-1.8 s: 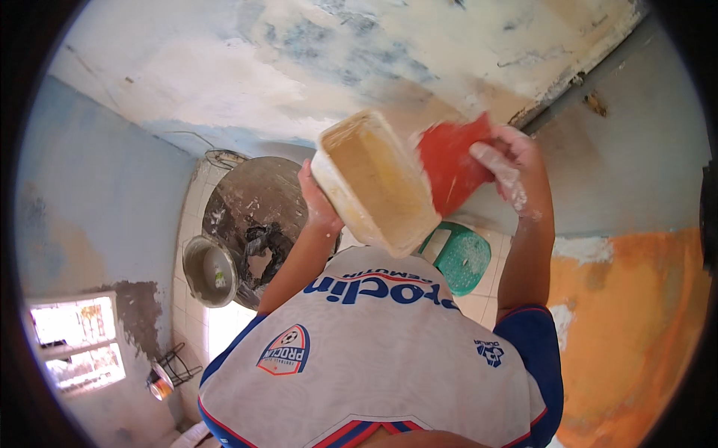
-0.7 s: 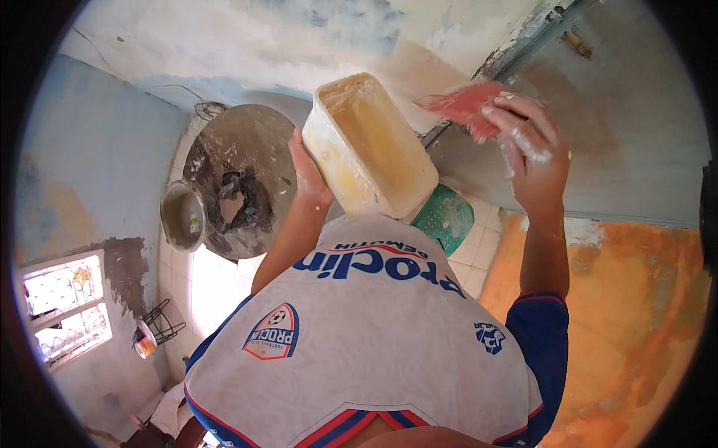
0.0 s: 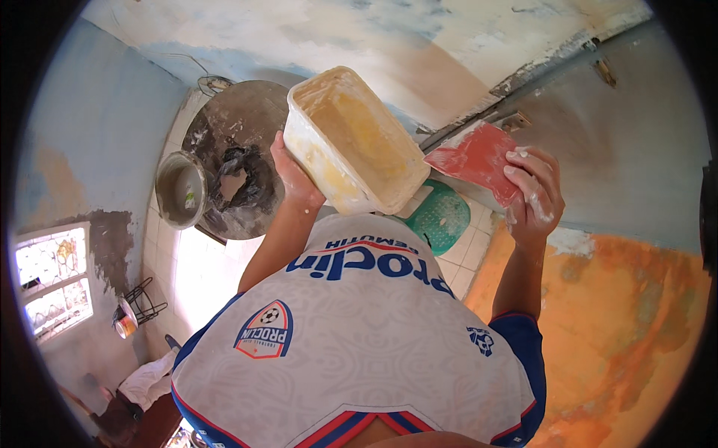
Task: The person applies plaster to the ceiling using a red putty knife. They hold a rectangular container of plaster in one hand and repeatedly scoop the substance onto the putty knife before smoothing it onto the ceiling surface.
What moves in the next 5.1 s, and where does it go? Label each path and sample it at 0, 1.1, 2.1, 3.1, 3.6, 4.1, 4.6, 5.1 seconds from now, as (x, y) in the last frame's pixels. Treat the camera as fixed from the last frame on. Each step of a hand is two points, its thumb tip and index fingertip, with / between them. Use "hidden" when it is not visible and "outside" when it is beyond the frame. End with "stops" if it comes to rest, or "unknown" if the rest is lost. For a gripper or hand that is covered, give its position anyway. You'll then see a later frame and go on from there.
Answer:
rectangular plastic plaster tub: (355, 140) (303, 156) (311, 149) (352, 113) (364, 98) (345, 96) (340, 101) (345, 98)
red putty knife: (477, 160) (374, 164) (390, 119) (348, 114) (347, 102) (335, 92) (345, 86) (350, 82)
left hand: (280, 136)/(316, 114) (238, 136)/(283, 128) (228, 139)/(266, 106) (267, 110)/(316, 77) (278, 89)/(328, 63) (263, 94)/(311, 66) (258, 101)/(305, 68) (264, 99)/(311, 67)
right hand: (502, 182)/(501, 170) (408, 200)/(385, 186) (425, 141)/(435, 111) (372, 127)/(369, 104) (379, 107)/(376, 84) (357, 99)/(355, 79) (362, 95)/(364, 75) (368, 90)/(367, 71)

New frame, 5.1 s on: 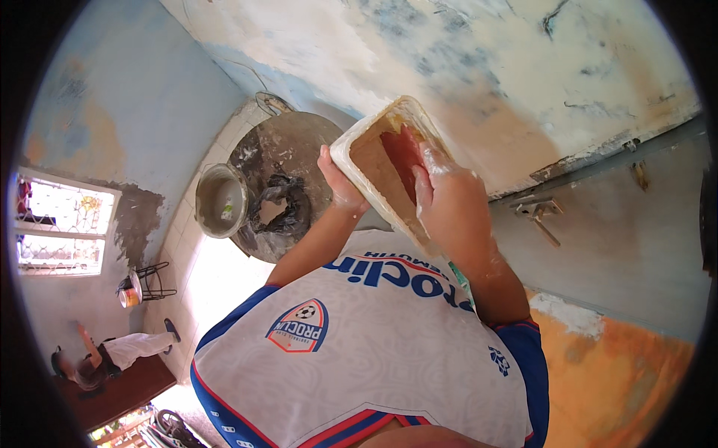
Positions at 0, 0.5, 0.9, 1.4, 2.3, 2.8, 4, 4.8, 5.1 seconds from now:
rectangular plastic plaster tub: (396, 162) (393, 163) (387, 158) (395, 157) (425, 148) (377, 149) (343, 176) (347, 180) (347, 181)
red putty knife: (404, 157) (396, 150) (396, 142) (407, 140) (499, 173) (507, 118) (498, 55) (494, 66) (534, 63)
left hand: (320, 146)/(369, 124) (317, 143)/(366, 122) (315, 140)/(365, 119) (323, 139)/(367, 119) (358, 128)/(393, 113) (322, 139)/(351, 121) (293, 166)/(320, 149) stops
right hand: (418, 168)/(421, 148) (411, 161)/(414, 141) (409, 155)/(414, 136) (421, 153)/(424, 137) (516, 205)/(527, 200) (518, 135)/(528, 126) (509, 74)/(520, 64) (514, 77)/(523, 73) (534, 73)/(545, 73)

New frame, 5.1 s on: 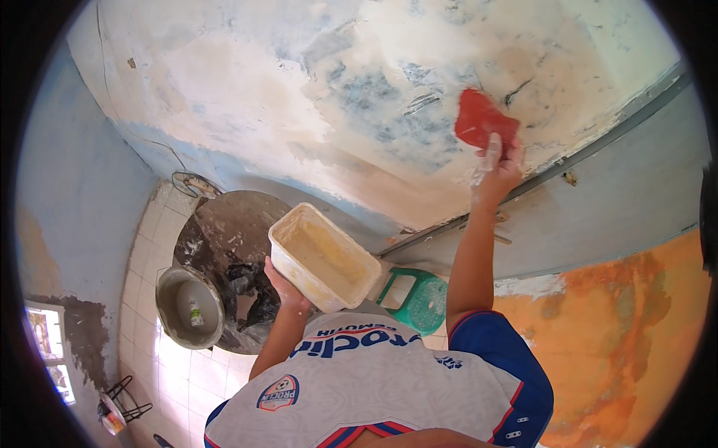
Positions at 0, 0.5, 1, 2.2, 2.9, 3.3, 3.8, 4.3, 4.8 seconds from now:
rectangular plastic plaster tub: (324, 256) (325, 259) (314, 255) (326, 251) (336, 246) (327, 237) (328, 224) (325, 214) (324, 232)
red putty knife: (484, 121) (437, 120) (493, 118) (435, 121) (438, 123) (448, 107) (474, 105) (413, 114) (457, 97)
left hand: (268, 258)/(289, 236) (267, 258)/(291, 236) (259, 257)/(281, 235) (268, 252)/(290, 231) (275, 247)/(297, 224) (270, 243)/(292, 214) (275, 233)/(293, 205) (272, 221)/(292, 195) (271, 240)/(288, 215)
right hand: (487, 131)/(490, 126) (453, 128)/(458, 120) (500, 132)/(499, 126) (457, 129)/(465, 120) (454, 132)/(459, 125) (462, 120)/(467, 110) (474, 130)/(482, 121) (428, 130)/(431, 118) (469, 112)/(477, 104)

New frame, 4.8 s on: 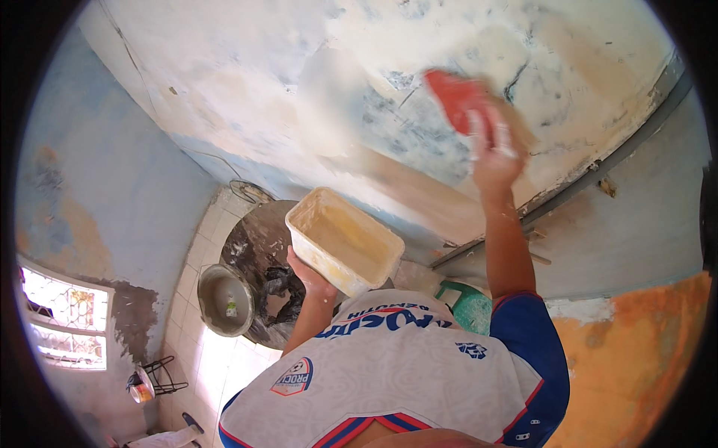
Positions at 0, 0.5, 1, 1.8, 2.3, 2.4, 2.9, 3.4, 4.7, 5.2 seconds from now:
red putty knife: (457, 99) (464, 107) (421, 129) (414, 140) (426, 124) (471, 101) (478, 104) (424, 131) (513, 101) (502, 93)
right hand: (473, 115)/(481, 104) (474, 127)/(478, 115) (437, 133)/(447, 118) (435, 146)/(444, 134) (440, 136)/(448, 127) (483, 117)/(491, 111) (488, 118)/(493, 110) (448, 133)/(453, 124) (529, 120)/(538, 117) (497, 115)/(504, 109)

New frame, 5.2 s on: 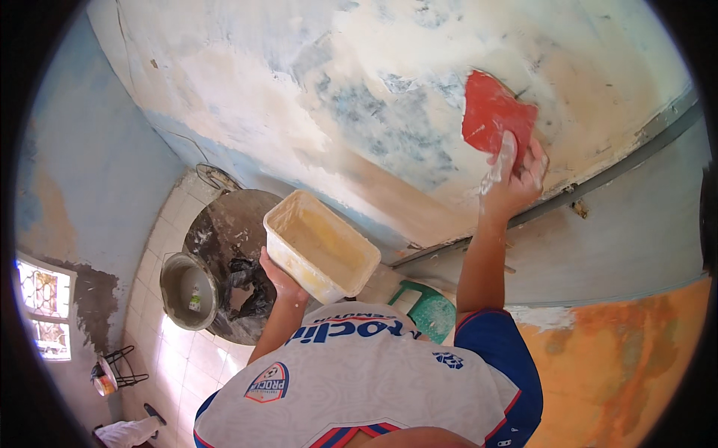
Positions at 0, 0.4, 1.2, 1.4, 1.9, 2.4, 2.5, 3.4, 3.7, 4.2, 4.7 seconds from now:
rectangular plastic plaster tub: (321, 246) (310, 259) (306, 260) (305, 259) (309, 263) (313, 268) (313, 267) (301, 277) (293, 284) (288, 283) (283, 285)
red putty knife: (496, 113) (479, 119) (471, 125) (438, 114) (527, 117) (563, 132) (552, 130) (425, 139) (573, 173) (520, 158) (474, 143)
left hand: (266, 247)/(286, 226) (257, 258)/(276, 238) stops
right hand: (488, 134)/(494, 128) (481, 142)/(492, 134) (472, 142)/(485, 138) (455, 122)/(470, 118) (538, 133)/(547, 137) (566, 154)/(576, 153) (546, 148)/(556, 146) (447, 145)/(458, 130) (571, 187)/(577, 183) (525, 173)/(538, 173) (487, 152)/(498, 146)

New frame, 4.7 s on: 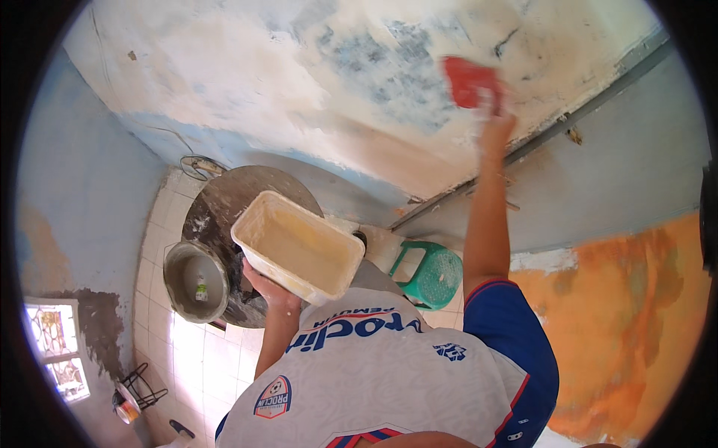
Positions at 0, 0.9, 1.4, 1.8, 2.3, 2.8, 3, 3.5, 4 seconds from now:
rectangular plastic plaster tub: (297, 248) (325, 238) (330, 236) (343, 235) (350, 231) (342, 204) (338, 201) (350, 198) (338, 194)
red putty knife: (471, 83) (332, 244) (324, 243) (343, 233) (341, 241) (376, 200) (391, 199) (447, 69) (433, 60)
left hand: (245, 257)/(263, 230) (241, 220)/(275, 192) (248, 223)/(280, 204) (261, 222)/(298, 196) (270, 218)/(312, 193) (277, 208)/(308, 185) (284, 201)/(311, 179) (288, 196)/(314, 175) (279, 196)/(303, 176)
right hand: (485, 89)/(493, 85) (361, 252)/(361, 232) (344, 249)/(338, 233) (361, 236)/(359, 221) (359, 243)/(355, 228) (417, 222)/(422, 215) (421, 219)/(418, 215) (464, 82)/(468, 76) (453, 72)/(463, 66)

